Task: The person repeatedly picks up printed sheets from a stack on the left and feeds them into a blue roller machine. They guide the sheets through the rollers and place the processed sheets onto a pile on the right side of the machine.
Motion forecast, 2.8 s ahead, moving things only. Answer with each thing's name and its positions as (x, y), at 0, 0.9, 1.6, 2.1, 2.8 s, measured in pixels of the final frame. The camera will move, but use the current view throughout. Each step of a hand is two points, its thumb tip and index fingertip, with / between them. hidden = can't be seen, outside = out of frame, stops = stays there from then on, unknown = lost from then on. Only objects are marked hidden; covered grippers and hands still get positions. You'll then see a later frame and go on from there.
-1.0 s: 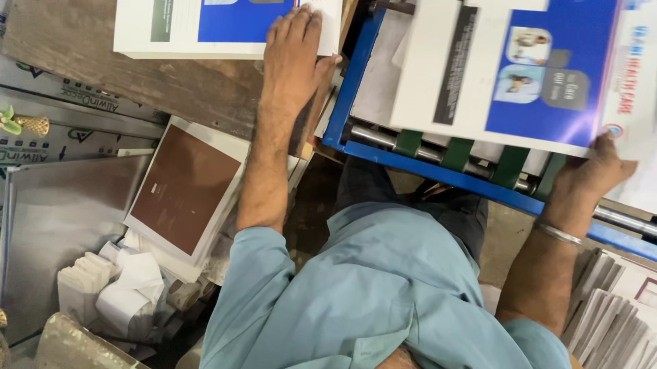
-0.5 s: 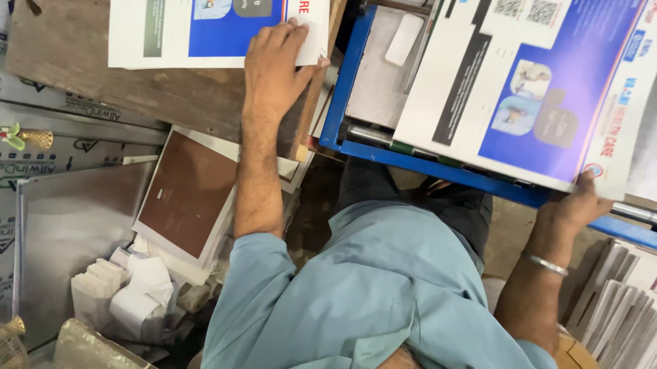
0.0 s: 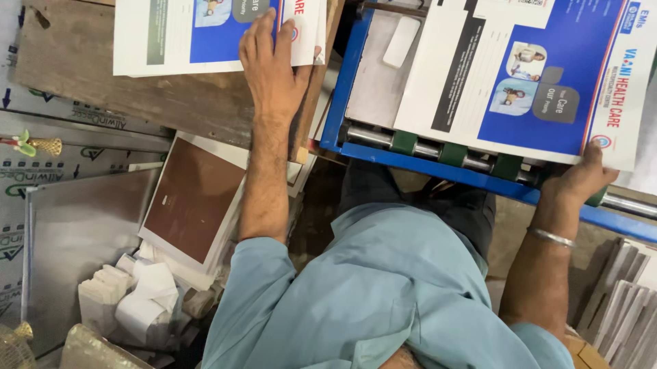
blue and white printed health care sheet: (534, 67) (560, 7) (560, 7) (560, 7) hidden
blue and white printed health care sheet: (216, 31) (216, 31) (216, 31) (178, 23) (499, 46)
left hand: (312, 50)/(290, 23) (313, 53)/(290, 26) (305, 55)/(282, 29) (257, 35)/(252, 3) (326, 82)/(297, 29)
right hand: (598, 133)/(610, 119) (544, 155)/(535, 148) (520, 169)/(514, 161) (500, 142)/(491, 129) (599, 96)/(620, 80)

